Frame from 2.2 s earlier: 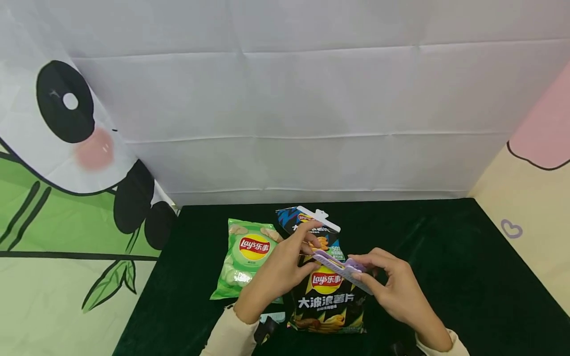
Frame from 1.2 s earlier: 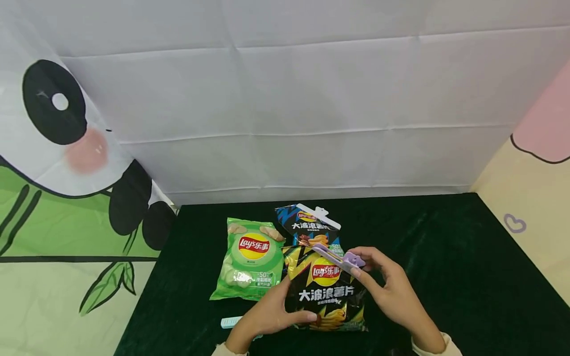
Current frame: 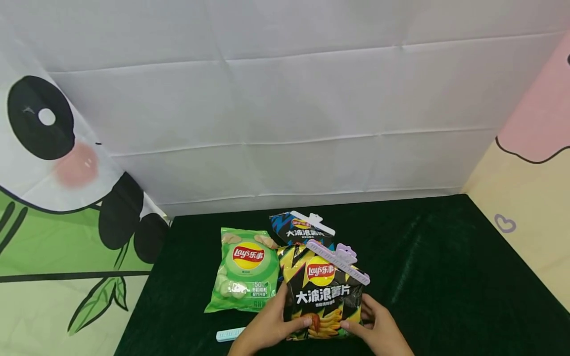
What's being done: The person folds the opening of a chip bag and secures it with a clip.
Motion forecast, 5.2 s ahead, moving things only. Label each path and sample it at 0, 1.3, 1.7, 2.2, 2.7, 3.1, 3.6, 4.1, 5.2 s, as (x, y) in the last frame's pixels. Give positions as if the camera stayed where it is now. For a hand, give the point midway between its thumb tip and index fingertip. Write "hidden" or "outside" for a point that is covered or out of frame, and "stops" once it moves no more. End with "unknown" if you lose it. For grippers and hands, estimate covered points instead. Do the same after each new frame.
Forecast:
black and yellow chip bag: (322, 291) (345, 266) (347, 263) (349, 263) (359, 256) (374, 252) (380, 244) (383, 246) (385, 255)
purple bag clip: (339, 260) (364, 234) (364, 233) (366, 231) (375, 224) (392, 218) (394, 211) (391, 213) (390, 227)
left hand: (299, 290) (317, 264) (320, 264) (324, 265) (330, 260) (343, 270) (352, 265) (357, 262) (361, 268)
right hand: (336, 304) (358, 276) (363, 274) (365, 274) (375, 269) (389, 265) (400, 256) (405, 253) (406, 258)

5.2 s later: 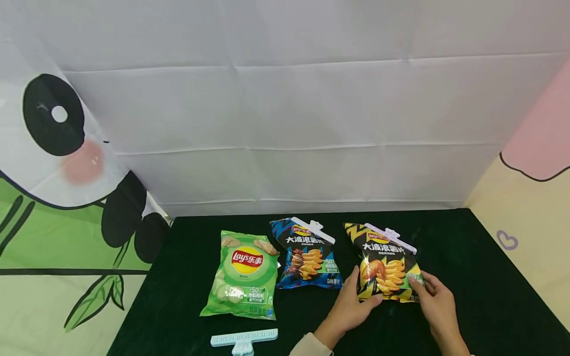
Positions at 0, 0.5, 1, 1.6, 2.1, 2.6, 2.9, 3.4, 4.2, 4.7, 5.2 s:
green chip bag: (243, 275) (243, 275) (245, 276) (243, 274) (241, 275) (269, 275) (292, 281) (321, 305) (327, 318) stops
left hand: (360, 277) (304, 268) (213, 270) (212, 281) (213, 284) (238, 288) (263, 293) (294, 314) (296, 252) (322, 264) (323, 267)
right hand: (406, 270) (398, 276) (318, 289) (264, 302) (254, 299) (282, 291) (309, 293) (339, 317) (349, 297) stops

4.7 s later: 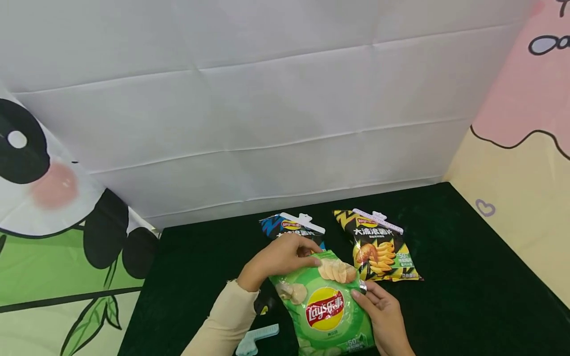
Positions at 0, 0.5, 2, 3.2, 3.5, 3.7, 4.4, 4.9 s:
green chip bag: (326, 308) (326, 311) (325, 313) (322, 313) (324, 313) (321, 314) (314, 317) (302, 319)
light blue bag clip: (251, 338) (251, 338) (251, 338) (247, 337) (245, 322) (245, 322) (236, 271) (278, 255)
left hand: (314, 257) (314, 260) (320, 267) (243, 334) (239, 313) (240, 316) (229, 268) (266, 254)

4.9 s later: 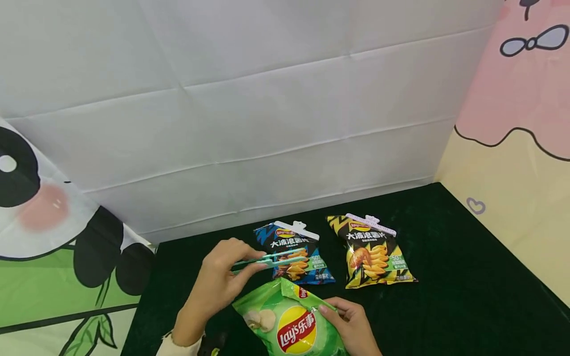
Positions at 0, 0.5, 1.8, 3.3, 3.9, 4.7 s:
green chip bag: (297, 326) (288, 328) (283, 334) (263, 321) (225, 298) (215, 278)
light blue bag clip: (266, 262) (276, 284) (289, 296) (268, 278) (228, 255) (220, 244)
left hand: (256, 262) (271, 281) (286, 288) (249, 347) (211, 326) (197, 297)
right hand: (311, 303) (299, 300) (300, 313) (284, 304) (257, 306) (238, 285)

